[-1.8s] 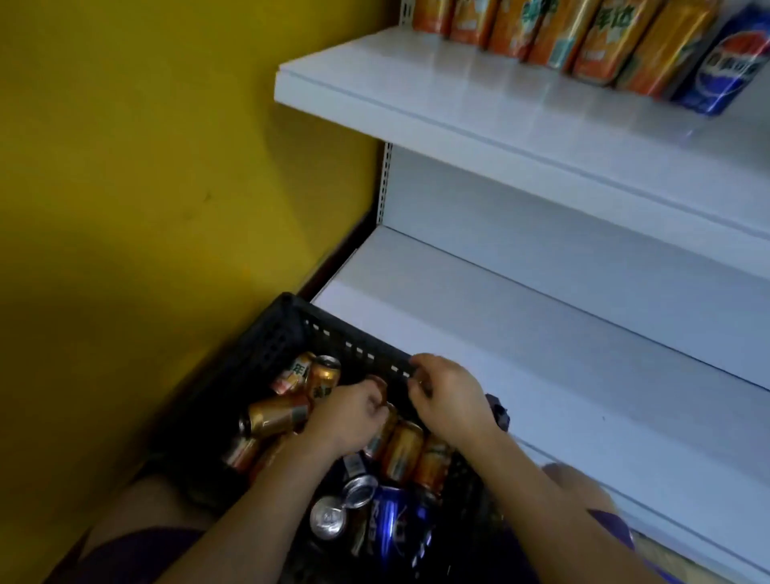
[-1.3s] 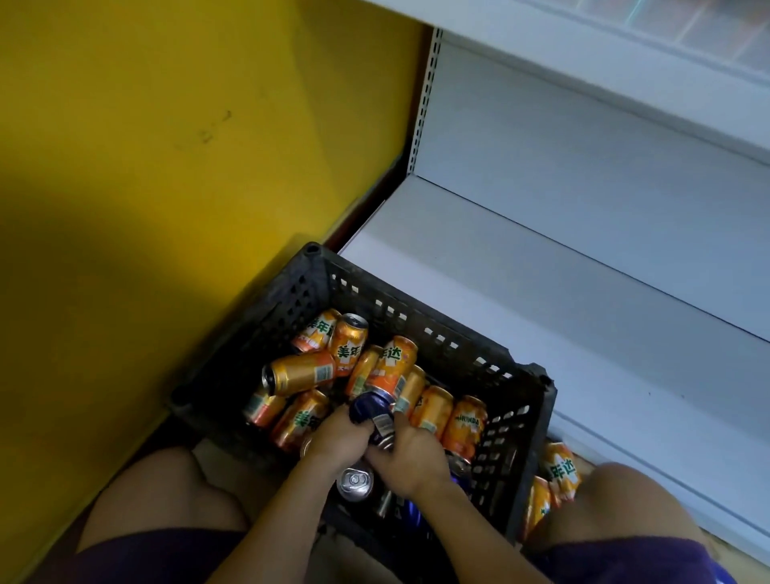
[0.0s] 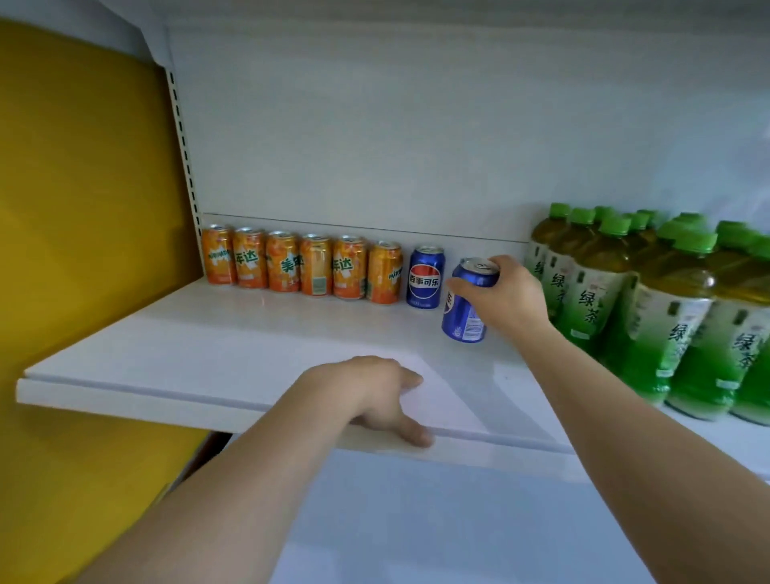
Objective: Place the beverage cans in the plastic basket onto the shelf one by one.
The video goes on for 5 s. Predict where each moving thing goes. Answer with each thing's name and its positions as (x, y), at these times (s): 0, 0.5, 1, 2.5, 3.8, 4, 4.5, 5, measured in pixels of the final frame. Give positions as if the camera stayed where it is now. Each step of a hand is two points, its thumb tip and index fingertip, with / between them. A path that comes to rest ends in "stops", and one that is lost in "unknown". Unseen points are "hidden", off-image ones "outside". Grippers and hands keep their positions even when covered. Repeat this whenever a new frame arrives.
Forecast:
blue Pepsi can: (469, 300) (461, 279) (452, 279) stops
orange Mirinda can: hidden hidden hidden hidden outside (182, 575) (211, 306) (211, 272)
left hand: (436, 438)/(421, 372) (427, 436)/(427, 358) (427, 435)/(426, 357) (264, 455)/(266, 453) outside outside (158, 412)/(153, 368) (151, 410)/(173, 347)
right hand: (451, 281)/(479, 271) (444, 262)/(468, 260) (435, 262)/(465, 258) (312, 365)/(315, 360) outside outside/(166, 539) (141, 311)/(200, 263) (171, 268)/(213, 248)

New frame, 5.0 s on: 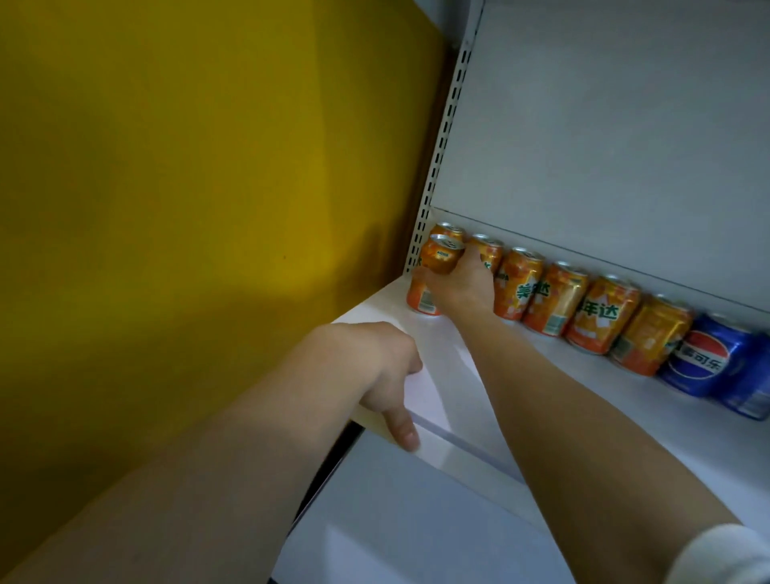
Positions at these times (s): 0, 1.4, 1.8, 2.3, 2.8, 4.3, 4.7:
orange Mirinda can: outside outside outside outside outside (471, 277) (467, 274)
left hand: (418, 443)/(417, 360) outside outside outside outside/(462, 554) (417, 434)/(429, 365) (417, 432)/(407, 373)
right hand: (416, 265)/(456, 252) outside outside outside outside/(474, 551) (453, 288)/(488, 287) (507, 341)/(493, 337)

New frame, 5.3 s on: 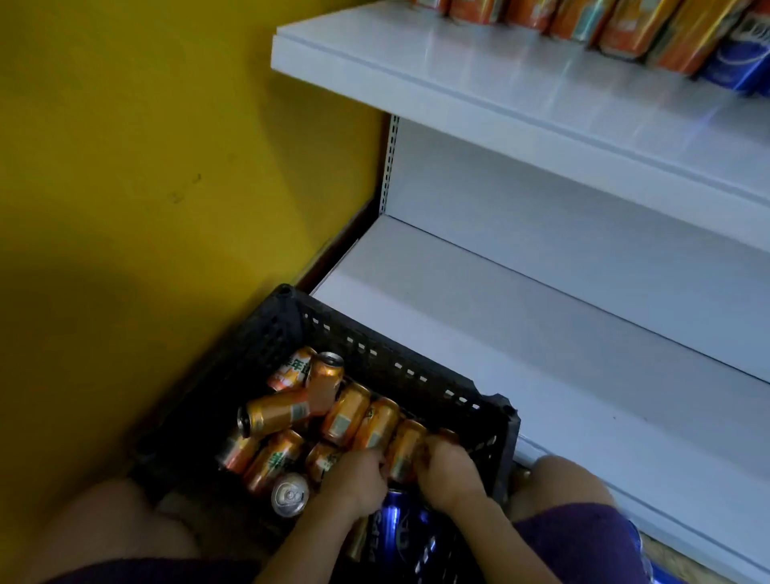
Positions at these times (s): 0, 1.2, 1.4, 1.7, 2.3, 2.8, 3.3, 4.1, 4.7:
orange Mirinda can: (276, 413) (386, 318) (441, 221) outside (540, 6) outside outside outside outside
orange Mirinda can: (290, 495) (290, 495) (290, 495) (290, 495) (290, 495) (290, 495) (290, 495) (290, 495) (308, 485)
left hand: (386, 466)/(388, 467) (423, 342)/(400, 266) (518, 234)/(486, 130) outside (581, 24)/outside (557, 3)/outside outside (390, 277)/(396, 290) (312, 499)/(305, 479)
right hand: (422, 457)/(414, 458) (358, 360)/(387, 298) (416, 275)/(447, 214) (569, 78)/(584, 39) (560, 88)/(534, 93) (588, 67)/(565, 77) (588, 63)/(567, 72) (410, 278)/(393, 276) (318, 510)/(313, 463)

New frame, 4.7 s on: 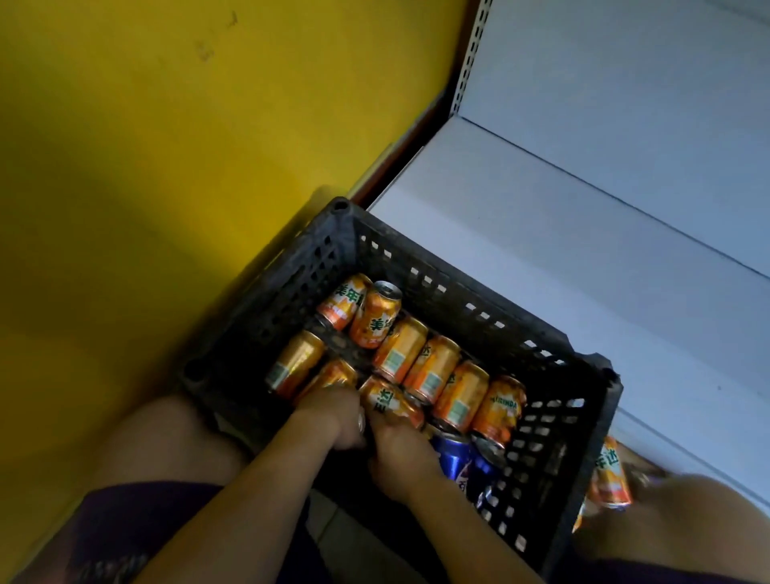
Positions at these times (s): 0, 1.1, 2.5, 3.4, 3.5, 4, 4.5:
orange Mirinda can: (362, 424) hidden outside hidden hidden hidden outside
orange Mirinda can: (392, 402) (392, 402) (392, 402) (392, 402) (386, 399) (389, 390) (602, 233)
left hand: (366, 437)/(357, 414) outside outside (370, 406)/(375, 407) (374, 399)/(375, 406) (385, 368)/(378, 382) (671, 253)/(612, 162)

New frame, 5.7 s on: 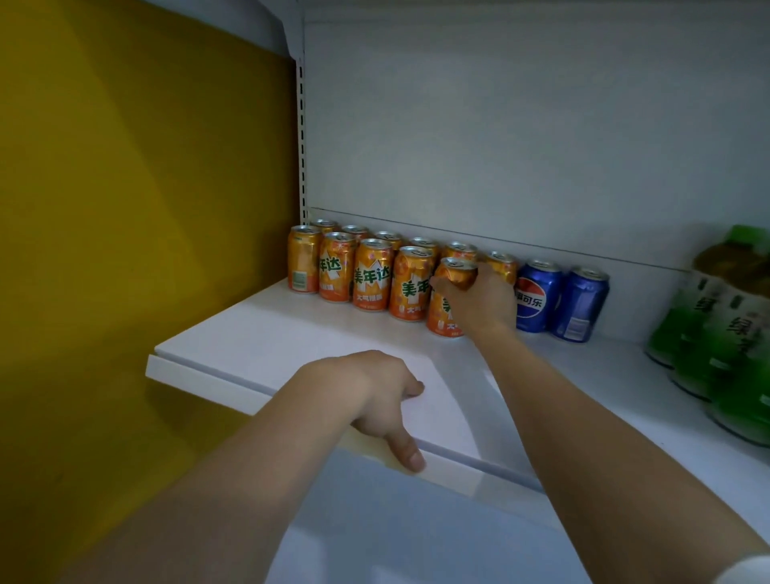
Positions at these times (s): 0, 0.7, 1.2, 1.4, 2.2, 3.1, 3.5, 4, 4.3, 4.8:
orange Mirinda can: outside outside outside outside outside (501, 343) (495, 308) (494, 301) stops
left hand: (422, 460)/(423, 374) (427, 463)/(412, 396) outside outside outside (462, 447)/(448, 398) (461, 449)/(450, 392) (464, 444)/(453, 388) (455, 430)/(444, 404) outside
right hand: (432, 273)/(464, 276) (456, 310)/(467, 301) outside outside outside (480, 331)/(510, 319) (482, 294)/(503, 290) (484, 310)/(504, 305) (481, 360)/(474, 355) outside

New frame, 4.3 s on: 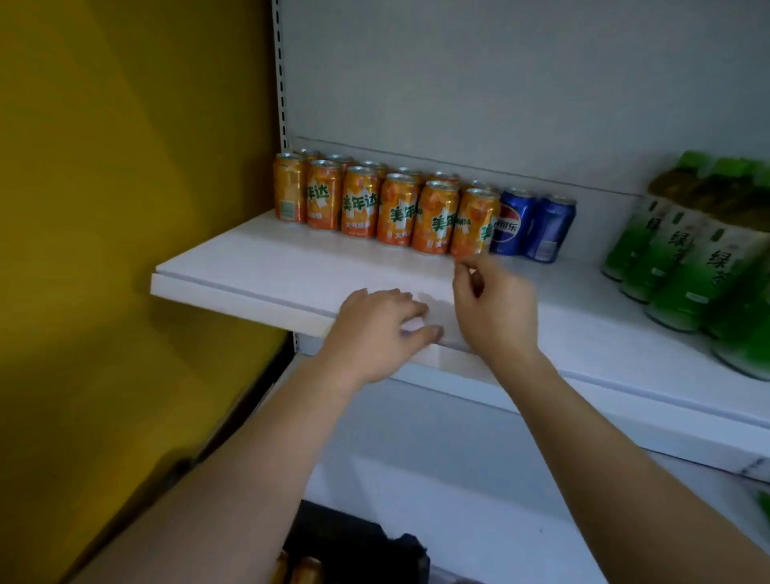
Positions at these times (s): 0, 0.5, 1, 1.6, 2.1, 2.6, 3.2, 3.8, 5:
blue Pepsi can: outside outside outside (332, 530) (522, 302) (521, 240) (516, 234) (495, 260) hidden
left hand: (444, 324)/(432, 310) outside outside (360, 569)/(335, 495) (535, 370)/(493, 312) (511, 365)/(491, 302) (508, 365)/(491, 301) (371, 437)/(386, 455) outside
right hand: (466, 268)/(459, 266) outside outside (317, 558)/(347, 477) (498, 289)/(532, 247) (503, 224)/(537, 209) (497, 245)/(534, 218) (418, 391)/(401, 377) outside

